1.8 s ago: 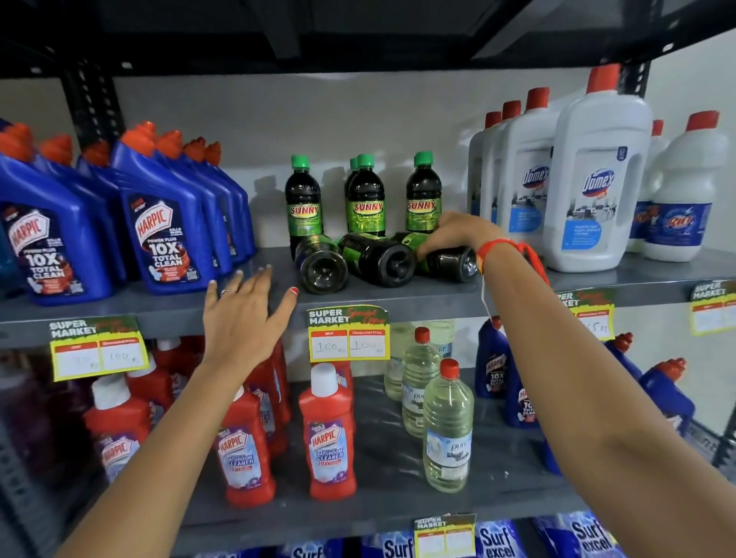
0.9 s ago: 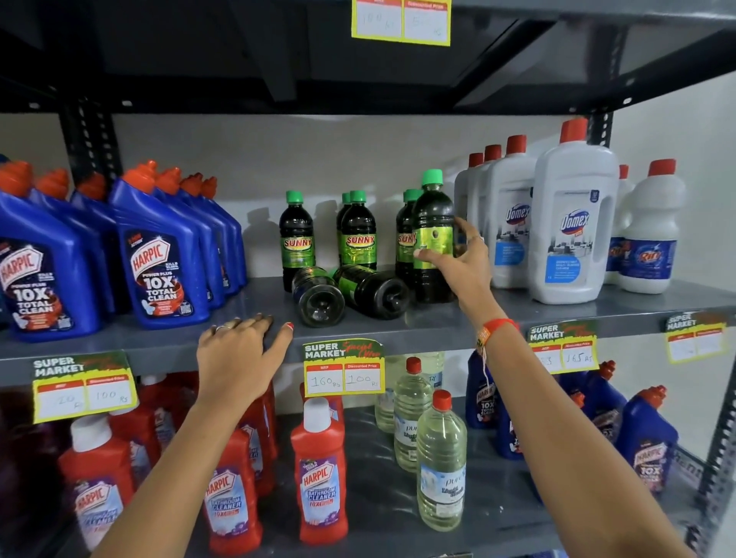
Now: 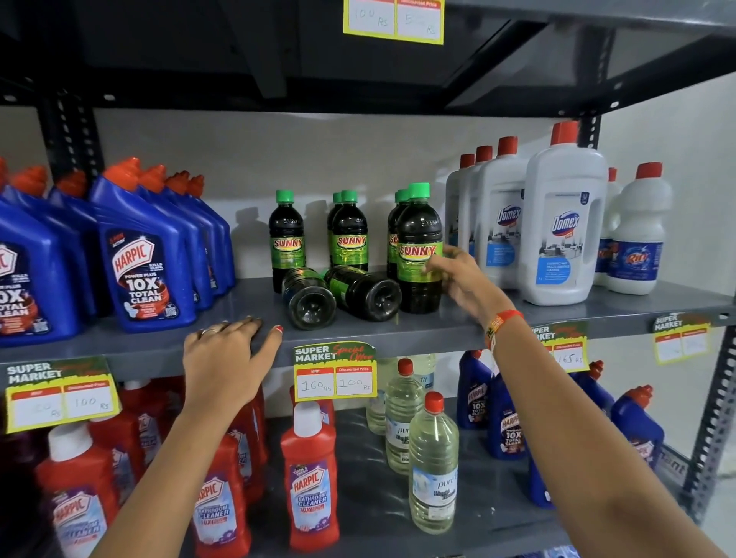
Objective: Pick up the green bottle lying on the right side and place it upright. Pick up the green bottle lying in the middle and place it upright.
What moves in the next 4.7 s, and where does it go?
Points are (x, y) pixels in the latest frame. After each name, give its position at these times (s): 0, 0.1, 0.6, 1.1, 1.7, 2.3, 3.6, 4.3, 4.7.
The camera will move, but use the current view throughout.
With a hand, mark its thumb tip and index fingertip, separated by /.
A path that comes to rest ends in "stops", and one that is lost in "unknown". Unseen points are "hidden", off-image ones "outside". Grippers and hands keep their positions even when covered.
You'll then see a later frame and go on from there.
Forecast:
dark green Sunny bottle with green cap: (363, 292) (363, 292) (363, 292) (363, 292) (364, 291) (361, 253) (352, 252) (349, 251) (337, 250)
left hand: (280, 335)/(257, 338) (280, 334)/(257, 339) (278, 333)/(259, 338) (262, 328)/(244, 324) (257, 333)/(242, 332) (259, 332)/(244, 329) (257, 332)/(243, 332) (256, 333)/(244, 332) (251, 336)/(242, 330)
right hand: (419, 274)/(426, 253) (424, 274)/(421, 256) (397, 281)/(421, 257) (378, 239)/(397, 201) (338, 290)/(355, 265) (338, 283)/(377, 240) (340, 266)/(372, 251) (328, 267)/(374, 242) (303, 252)/(343, 199)

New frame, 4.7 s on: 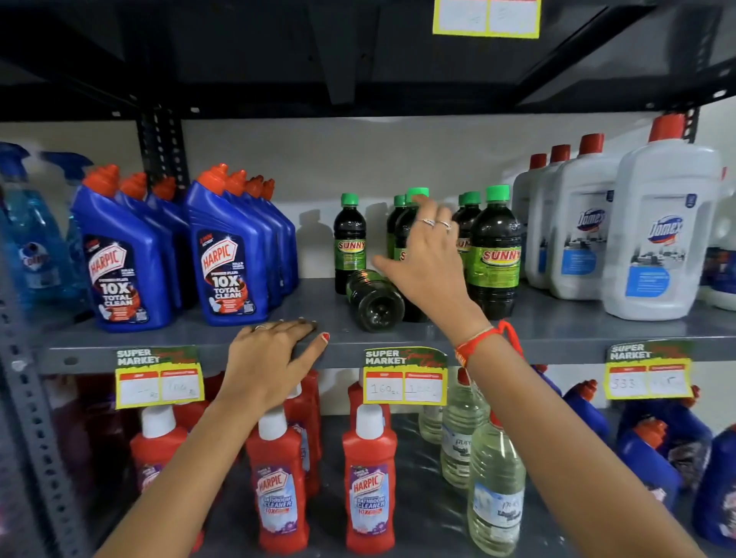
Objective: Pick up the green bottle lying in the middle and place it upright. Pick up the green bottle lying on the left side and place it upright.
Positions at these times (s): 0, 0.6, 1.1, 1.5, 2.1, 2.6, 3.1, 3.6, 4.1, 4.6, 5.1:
dark green Sunny bottle with green cap: (411, 239) (411, 239) (411, 239) (411, 239) (411, 239) (411, 239) (411, 239) (411, 239) (416, 256) (420, 255) (423, 256)
dark green Sunny bottle with green cap: (374, 299) (354, 300) (335, 240) (339, 257) (344, 256) stops
left hand: (323, 336)/(311, 329) (309, 340)/(298, 335) (311, 340)/(299, 335) (312, 339)/(299, 334) (311, 339)/(300, 334) (311, 337)/(300, 331) (311, 339)/(300, 333) (310, 340)/(299, 333) (368, 339)/(349, 338) stops
right hand: (376, 255)/(417, 202) (352, 278)/(355, 268) (318, 236)/(348, 196) (310, 275)/(368, 220) (320, 287)/(371, 252) (315, 289)/(365, 260) (329, 285)/(364, 260) (327, 287)/(361, 257) (403, 299)/(446, 261) (397, 298)/(442, 270) (418, 287)/(455, 265)

